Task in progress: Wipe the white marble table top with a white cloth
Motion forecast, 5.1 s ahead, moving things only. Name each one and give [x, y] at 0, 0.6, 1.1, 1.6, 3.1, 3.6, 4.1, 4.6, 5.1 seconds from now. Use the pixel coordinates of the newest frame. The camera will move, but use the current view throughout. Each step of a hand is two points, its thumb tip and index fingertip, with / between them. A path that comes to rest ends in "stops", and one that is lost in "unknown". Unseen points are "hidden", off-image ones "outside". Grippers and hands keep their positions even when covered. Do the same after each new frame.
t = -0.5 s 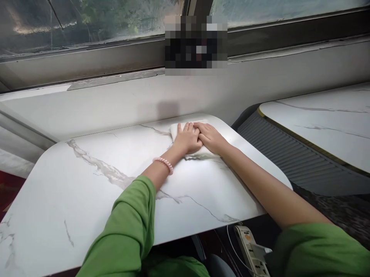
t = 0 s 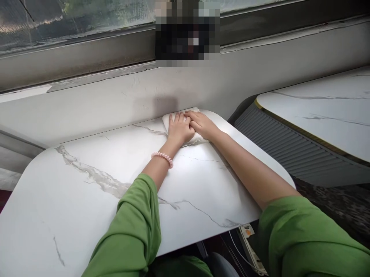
folded white cloth: [185, 127] [239, 183] [247, 186] [214, 129] [228, 170] [182, 129] [180, 129] [185, 158] [184, 214]
left hand: [190, 125]/[188, 116] [254, 185]/[240, 160] [265, 188]/[251, 161] [219, 125]/[216, 115] [239, 171]/[233, 151] [187, 125]/[186, 117] [185, 124]/[184, 116] [195, 156]/[190, 142] [195, 220]/[190, 188]
right hand: [190, 122]/[181, 117] [247, 177]/[228, 161] [255, 177]/[237, 160] [216, 121]/[206, 116] [235, 164]/[220, 150] [187, 122]/[180, 117] [186, 121]/[177, 117] [192, 150]/[183, 140] [189, 208]/[176, 186]

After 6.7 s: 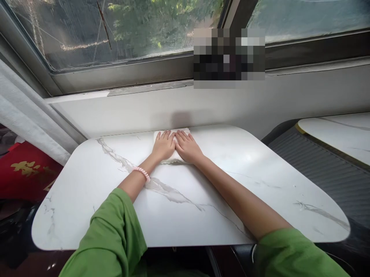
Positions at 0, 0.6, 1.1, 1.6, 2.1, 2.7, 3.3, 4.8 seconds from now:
folded white cloth: [174, 147] [172, 207] [157, 177] [146, 143] [147, 154] [130, 212] [121, 154] [94, 163]
left hand: [173, 140]/[174, 133] [177, 202]/[174, 181] [155, 166]/[154, 154] [143, 136]/[144, 129] [142, 149]/[145, 140] [125, 204]/[129, 185] [116, 148]/[119, 142] [88, 157]/[94, 151]
right hand: [176, 142]/[175, 134] [172, 202]/[166, 182] [157, 169]/[154, 156] [147, 137]/[145, 131] [147, 150]/[146, 138] [129, 211]/[124, 186] [119, 150]/[117, 140] [89, 160]/[90, 149]

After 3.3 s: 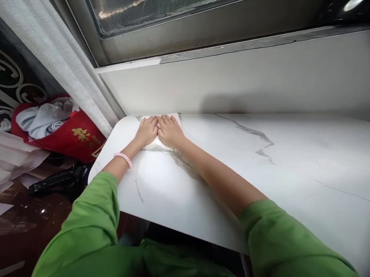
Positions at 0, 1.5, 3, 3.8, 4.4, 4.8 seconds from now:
folded white cloth: [160, 132] [132, 137] [116, 180] [123, 150] [132, 130] [125, 175]
left hand: [156, 125]/[159, 119] [127, 131]/[133, 125] [109, 170]/[115, 159] [120, 142]/[126, 136] [127, 125]/[132, 119] [122, 168]/[127, 155]
right hand: [159, 128]/[157, 117] [128, 134]/[129, 123] [108, 177]/[111, 158] [119, 147]/[123, 133] [128, 127]/[130, 117] [122, 174]/[124, 155]

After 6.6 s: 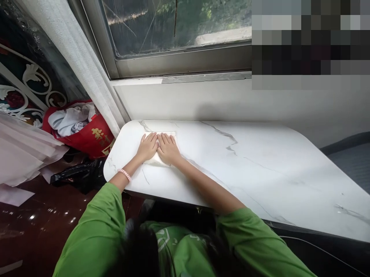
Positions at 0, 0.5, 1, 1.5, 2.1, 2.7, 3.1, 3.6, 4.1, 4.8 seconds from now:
folded white cloth: [160, 149] [177, 179] [178, 140] [182, 134] [196, 168] [205, 165] [206, 136] [207, 131] [220, 167] [234, 176]
left hand: [156, 141]/[158, 135] [177, 172]/[179, 161] [176, 132]/[179, 128] [178, 128]/[181, 123] [197, 161]/[196, 150] [205, 159]/[206, 149] [205, 130]/[206, 123] [205, 125]/[207, 119] [224, 164]/[222, 150] [236, 170]/[236, 156]
right hand: [158, 145]/[158, 135] [178, 176]/[176, 160] [178, 136]/[178, 127] [182, 130]/[180, 122] [198, 164]/[195, 150] [206, 161]/[203, 147] [208, 132]/[205, 123] [208, 128]/[206, 119] [223, 165]/[220, 148] [238, 169]/[232, 151]

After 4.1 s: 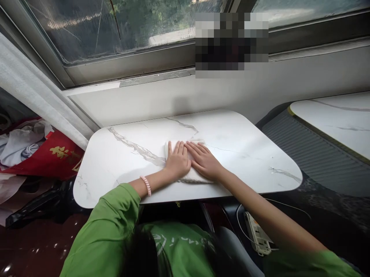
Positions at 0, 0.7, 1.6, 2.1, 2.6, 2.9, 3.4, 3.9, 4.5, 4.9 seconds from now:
folded white cloth: [188, 162] [200, 167] [192, 126] [206, 145] [230, 170] [230, 164] [211, 132] [212, 123] [268, 167] [259, 153]
left hand: [190, 158]/[187, 145] [200, 161]/[198, 148] [191, 121]/[191, 115] [210, 140]/[208, 129] [237, 166]/[230, 149] [236, 160]/[229, 145] [213, 125]/[211, 118] [214, 118]/[213, 112] [276, 162]/[270, 147] [266, 149]/[261, 136]
right hand: [189, 159]/[184, 144] [202, 160]/[194, 144] [195, 121]/[189, 114] [211, 139]/[204, 128] [236, 164]/[229, 147] [236, 158]/[225, 143] [215, 125]/[207, 117] [217, 119]/[211, 111] [273, 163]/[266, 146] [265, 149]/[255, 134]

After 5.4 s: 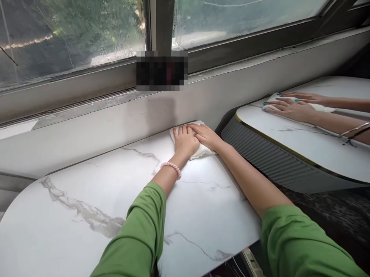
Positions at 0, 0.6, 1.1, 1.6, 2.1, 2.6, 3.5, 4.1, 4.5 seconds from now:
folded white cloth: [193, 141] [205, 153] [235, 206] [199, 174] [170, 143] [182, 167] [202, 208] [152, 155] [150, 154]
left hand: [192, 135]/[189, 128] [207, 149]/[201, 138] [239, 204]/[230, 181] [200, 169]/[198, 155] [169, 137]/[168, 129] [182, 161]/[177, 148] [202, 207]/[196, 183] [150, 152]/[150, 142] [146, 149]/[148, 140]
right hand: [194, 134]/[185, 127] [209, 149]/[197, 137] [240, 201]/[225, 178] [203, 168]/[194, 153] [172, 138]/[165, 129] [184, 160]/[175, 147] [205, 203]/[190, 181] [154, 152]/[148, 142] [151, 149]/[146, 139]

